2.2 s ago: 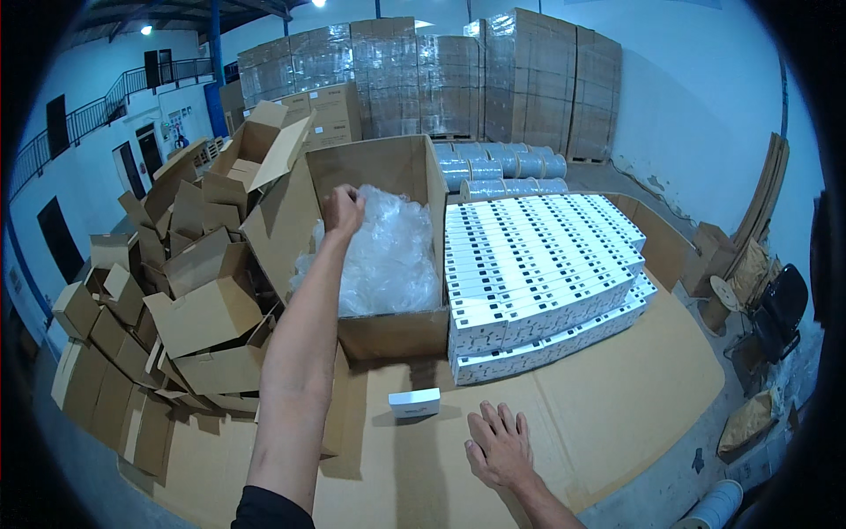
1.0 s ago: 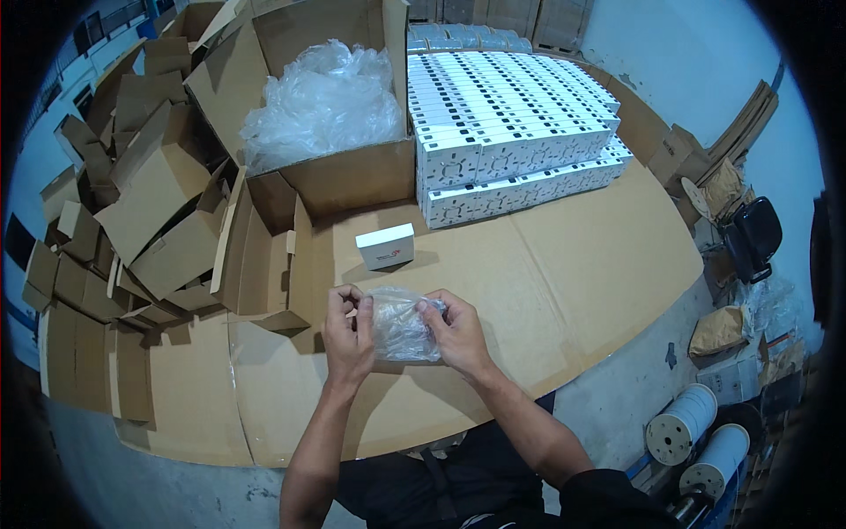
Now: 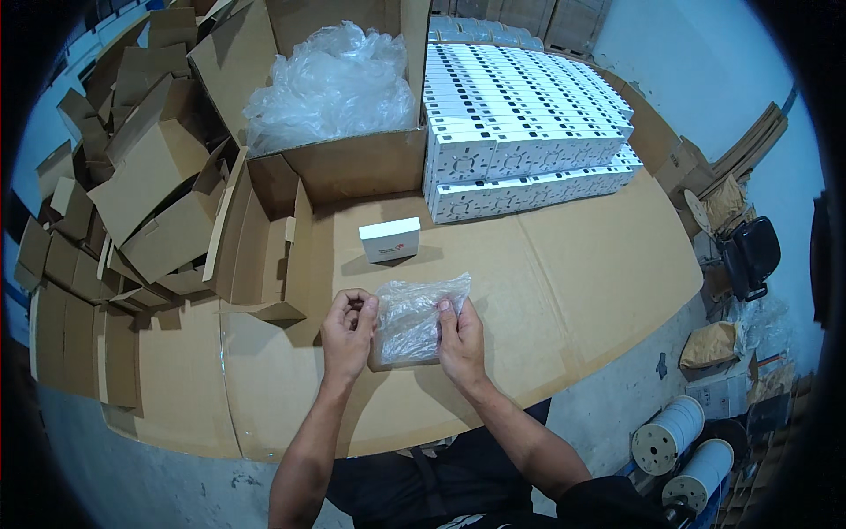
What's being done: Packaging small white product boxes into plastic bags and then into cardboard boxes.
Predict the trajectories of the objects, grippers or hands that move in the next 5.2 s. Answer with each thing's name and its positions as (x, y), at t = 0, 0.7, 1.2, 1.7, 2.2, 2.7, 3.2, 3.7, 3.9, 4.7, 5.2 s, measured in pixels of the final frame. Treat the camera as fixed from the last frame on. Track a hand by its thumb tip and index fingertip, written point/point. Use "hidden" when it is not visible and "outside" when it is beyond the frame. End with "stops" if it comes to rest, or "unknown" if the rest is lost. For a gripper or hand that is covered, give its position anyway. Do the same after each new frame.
small white product box: (390, 239) (390, 239) (390, 239) (390, 239) (390, 239) (390, 239) (390, 239) (390, 239) (390, 239) (402, 211) (403, 242)
clear plastic bag: (415, 320) (411, 319) (405, 327) (410, 307) (399, 312) (397, 321) (393, 321) (401, 317) (395, 303) (389, 298) (388, 304)
left hand: (370, 298)/(371, 302) (382, 295)/(374, 269) (368, 301)/(362, 277) (363, 298)/(360, 284) (359, 298)/(372, 311) (365, 298)/(376, 308) (362, 300)/(368, 308) (420, 339)/(385, 293) (412, 335)/(384, 301) (399, 330)/(375, 294) (394, 325)/(369, 293)
right hand: (445, 301)/(434, 303) (433, 308)/(426, 313) (449, 285)/(457, 272) (441, 284)/(437, 298) (454, 256)/(447, 268) (401, 286)/(401, 275) (394, 297)/(393, 284) (399, 306)/(371, 278) (403, 262)/(377, 234) (428, 224)/(439, 202) (436, 239)/(449, 226)

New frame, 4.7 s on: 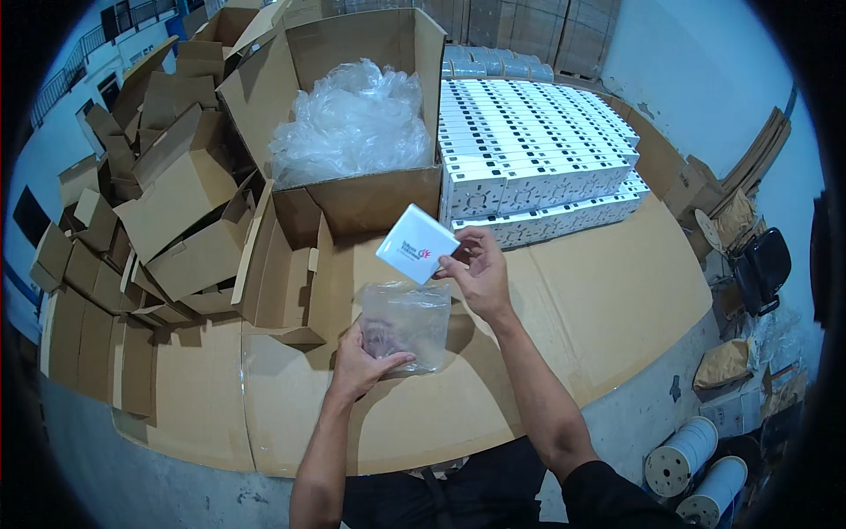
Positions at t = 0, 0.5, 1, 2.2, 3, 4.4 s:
small white product box: (418, 245) (417, 273) (403, 309) (402, 290) (408, 301) (413, 300)
clear plastic bag: (404, 327) (403, 332) (403, 334) (400, 282) (406, 294) (411, 300)
left hand: (413, 356)/(391, 322) (409, 352)/(385, 321) (393, 331)/(389, 320) (351, 273)/(370, 258) (385, 283)/(376, 294) (403, 310)/(400, 285)
right hand: (442, 257)/(453, 236) (449, 271)/(461, 258) (434, 295)/(438, 285) (426, 275)/(419, 259) (427, 283)/(439, 287) (428, 300)/(423, 285)

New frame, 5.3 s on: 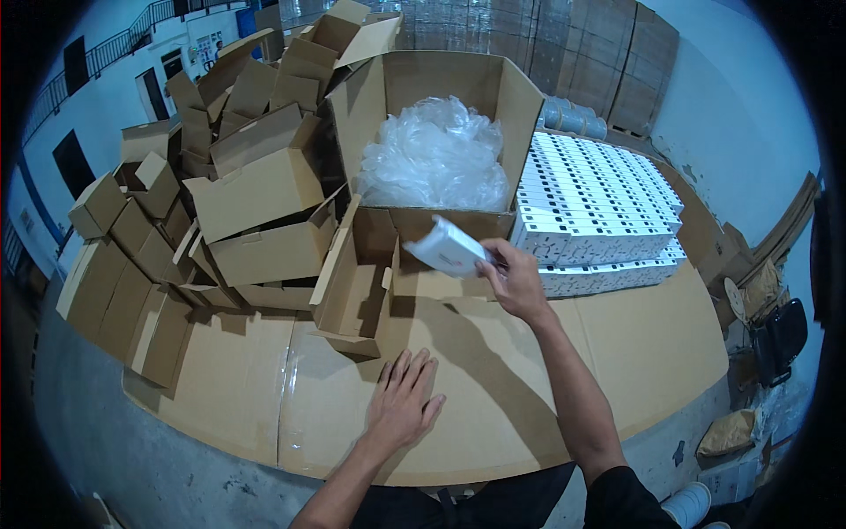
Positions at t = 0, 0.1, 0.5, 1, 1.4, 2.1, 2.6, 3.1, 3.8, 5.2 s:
small white product box: (451, 249) (425, 232) (380, 231) (369, 241) stops
clear plastic bag: (447, 247) (421, 229) (377, 229) (368, 240) (363, 248) (367, 242) stops
small white product box: hidden hidden hidden hidden hidden hidden (675, 209) (671, 212) (679, 225) (472, 301)
left hand: (442, 397)/(432, 360) (442, 401)/(431, 364) (442, 399)/(433, 364) (444, 398)/(433, 361) (444, 398)/(432, 362) (444, 376)/(440, 341) (467, 339)/(462, 311) (463, 341)/(459, 314) unknown
right hand: (478, 265)/(478, 253) (451, 249)/(451, 237) (408, 238)/(407, 226) (387, 239)/(388, 227) (386, 239)/(386, 238) (576, 255)/(574, 230) (684, 231)/(685, 210) (669, 224)/(674, 206) (683, 230)/(685, 219) (486, 322)/(491, 308)

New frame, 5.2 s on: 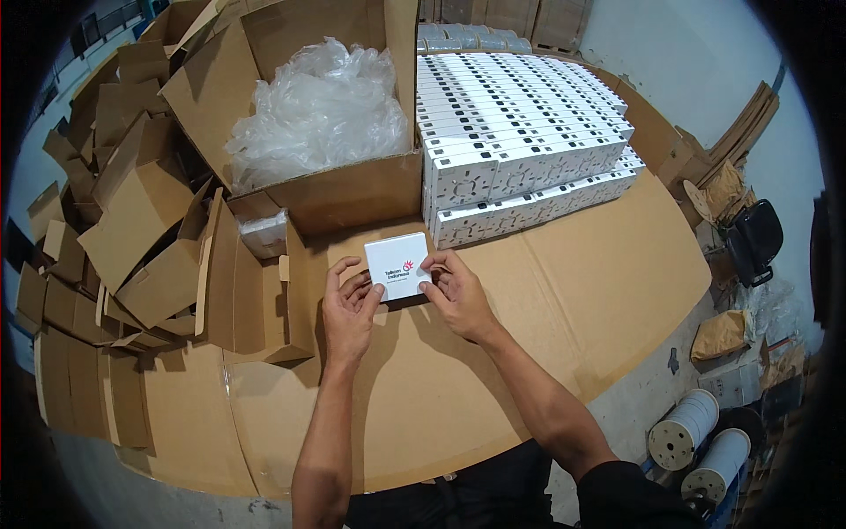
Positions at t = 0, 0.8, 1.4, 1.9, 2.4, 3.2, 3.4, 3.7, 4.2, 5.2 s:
clear plastic bag: hidden hidden hidden (327, 62) (324, 40) (406, 336) (414, 343) (418, 339) (408, 323) (424, 323)
left hand: (379, 286)/(364, 263) (387, 302)/(368, 274) (351, 264)/(341, 228) (339, 52)/(324, 57) (319, 31)/(311, 37) (397, 321)/(394, 312) (405, 329)/(399, 328) (404, 331)/(395, 335) (383, 330)/(390, 320) (416, 341)/(402, 348)
right hand: (423, 284)/(425, 266) (425, 292)/(430, 257) (453, 310)/(450, 281) (451, 317)/(451, 283) (447, 314)/(449, 287) (428, 334)/(431, 328) (426, 340)/(429, 336) (434, 327)/(435, 328) (444, 314)/(441, 312) (490, 288)/(483, 271)

